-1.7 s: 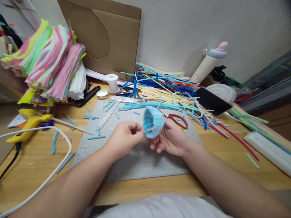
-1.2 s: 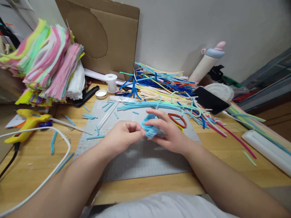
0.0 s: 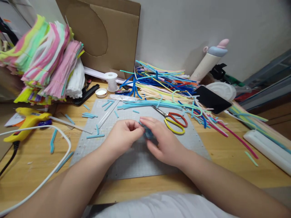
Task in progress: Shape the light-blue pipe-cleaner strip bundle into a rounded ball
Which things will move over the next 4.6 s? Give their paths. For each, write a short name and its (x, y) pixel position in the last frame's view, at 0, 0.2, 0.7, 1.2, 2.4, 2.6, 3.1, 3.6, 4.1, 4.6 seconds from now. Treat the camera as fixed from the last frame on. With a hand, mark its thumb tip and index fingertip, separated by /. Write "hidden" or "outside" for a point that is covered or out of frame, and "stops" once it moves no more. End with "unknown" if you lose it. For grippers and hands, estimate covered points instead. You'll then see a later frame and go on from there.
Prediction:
light-blue pipe-cleaner bundle: (148, 132) (153, 133) (150, 135) (152, 137) (151, 145) (152, 145) (153, 148) (151, 150) (155, 156) (154, 139)
left hand: (144, 129)/(140, 135) (148, 130)/(140, 138) (150, 131)/(139, 138) (151, 132)/(140, 140) (144, 132)/(142, 137) (146, 133)/(143, 137) (149, 133)/(143, 139) (149, 133)/(141, 139) (149, 136)/(143, 142) (146, 118)/(152, 124)
right hand: (150, 141)/(141, 122) (153, 136)/(144, 123) (151, 132)/(143, 124) (151, 133)/(146, 127) (149, 134)/(144, 130) (149, 133)/(146, 134) (147, 137)/(142, 135) (148, 138)/(145, 141) (147, 142)/(152, 151) (153, 127)/(147, 127)

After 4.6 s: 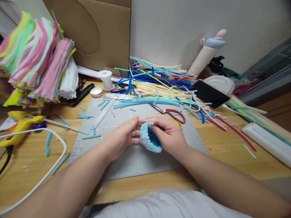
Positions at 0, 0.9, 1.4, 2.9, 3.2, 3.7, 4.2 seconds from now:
light-blue pipe-cleaner bundle: (150, 137) (144, 131) (138, 123) (136, 127) (140, 121) (143, 118) (146, 119)
left hand: (140, 116)/(148, 122) (145, 124)/(150, 115) (138, 121)/(147, 115) (140, 118)/(137, 110) (144, 124)/(144, 117) (144, 123)/(137, 107) (145, 124)/(140, 110)
right hand: (149, 125)/(142, 126) (156, 132)/(155, 128) (148, 129)/(143, 130) (143, 132)/(142, 136) (149, 128)/(145, 128) (145, 126)/(140, 122) (143, 129)/(139, 123)

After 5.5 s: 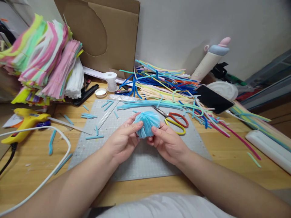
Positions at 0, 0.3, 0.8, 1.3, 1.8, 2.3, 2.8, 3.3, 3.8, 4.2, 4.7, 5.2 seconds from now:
light-blue pipe-cleaner bundle: (147, 124) (146, 124) (145, 122) (146, 122) (146, 121) (147, 120) (147, 136) (146, 141) (146, 140) (146, 139) (151, 131) (153, 132)
left hand: (145, 122)/(144, 113) (148, 124)/(141, 111) (150, 126)/(140, 112) (149, 127)/(143, 115) (151, 128)/(148, 118) (150, 134)/(140, 106) (145, 129)/(148, 123) (142, 131)/(141, 132) (141, 130)/(141, 132) (140, 133)/(139, 134) (146, 130)/(145, 119) (145, 134)/(150, 126)
right hand: (151, 127)/(148, 124) (150, 128)/(148, 130) (149, 129)/(147, 127) (151, 127)/(150, 127) (154, 123)/(152, 126) (159, 118)/(157, 125) (151, 132)/(148, 119) (149, 132)/(141, 129) (149, 131)/(146, 131) (148, 134)/(143, 129) (151, 127)/(153, 123) (154, 130)/(152, 124)

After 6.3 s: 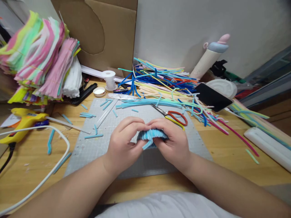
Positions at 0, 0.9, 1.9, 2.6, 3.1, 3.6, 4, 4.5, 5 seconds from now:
light-blue pipe-cleaner bundle: (152, 136) (155, 126) (148, 131) (146, 132) (146, 139) (147, 141) (146, 142) (146, 138) (145, 126)
left hand: (145, 133)/(151, 130) (150, 126)/(152, 128) (147, 124)/(148, 127) (148, 127)/(144, 130) (147, 128)/(144, 133) (149, 131)/(139, 134) (146, 135)/(138, 136) (148, 130)/(139, 134) (148, 131)/(146, 128)
right hand: (153, 134)/(148, 131) (159, 126)/(151, 120) (154, 126)/(153, 127) (152, 128)/(151, 130) (151, 130)/(151, 132) (150, 132)/(150, 133) (149, 133)/(148, 135) (150, 130)/(150, 132) (151, 130)/(151, 133)

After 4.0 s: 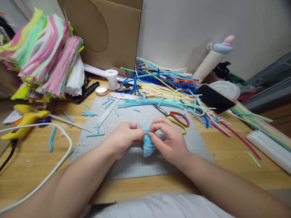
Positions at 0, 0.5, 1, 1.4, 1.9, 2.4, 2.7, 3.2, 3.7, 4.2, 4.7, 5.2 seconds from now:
light-blue pipe-cleaner bundle: (148, 142) (148, 138) (147, 126) (147, 131) (145, 148) (144, 139) (145, 128) stops
left hand: (149, 135)/(141, 136) (150, 130)/(142, 134) (150, 131)/(148, 128) (150, 135)/(151, 135) (150, 145)/(150, 144) (150, 140)/(149, 133) (149, 129)/(149, 130) (150, 133)/(150, 134) (150, 132)/(151, 134) (153, 133)/(152, 115) (153, 134)/(152, 119) (151, 131)/(151, 117)
right hand: (151, 133)/(151, 135) (152, 130)/(153, 132) (153, 130)/(153, 133) (154, 129)/(154, 125) (152, 137)/(151, 138) (151, 136)/(152, 138) (152, 128)/(152, 130) (151, 132)/(152, 132) (150, 131)/(152, 132) (151, 131)/(152, 133) (150, 132)/(150, 134) (152, 130)/(152, 129)

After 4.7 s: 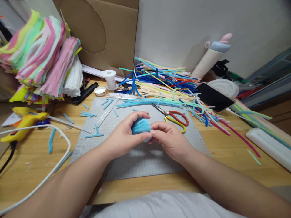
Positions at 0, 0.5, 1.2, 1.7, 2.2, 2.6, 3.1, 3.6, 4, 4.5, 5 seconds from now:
left hand: (151, 134)/(150, 119) (149, 131)/(150, 117) (152, 132)/(151, 121) (152, 133)/(150, 122) (154, 144)/(152, 120) (153, 142)/(150, 120) (154, 140)/(152, 119) (155, 140)/(150, 114) (155, 141)/(152, 118) (150, 131)/(150, 125) (147, 125)/(144, 123)
right hand: (148, 132)/(148, 134) (151, 130)/(150, 128) (149, 134)/(149, 135) (147, 134)/(147, 136) (150, 130)/(148, 132) (147, 129)/(148, 136) (151, 127)/(151, 135) (151, 130)/(148, 131) (149, 131)/(147, 133) (153, 126)/(148, 129) (153, 126)/(148, 127)

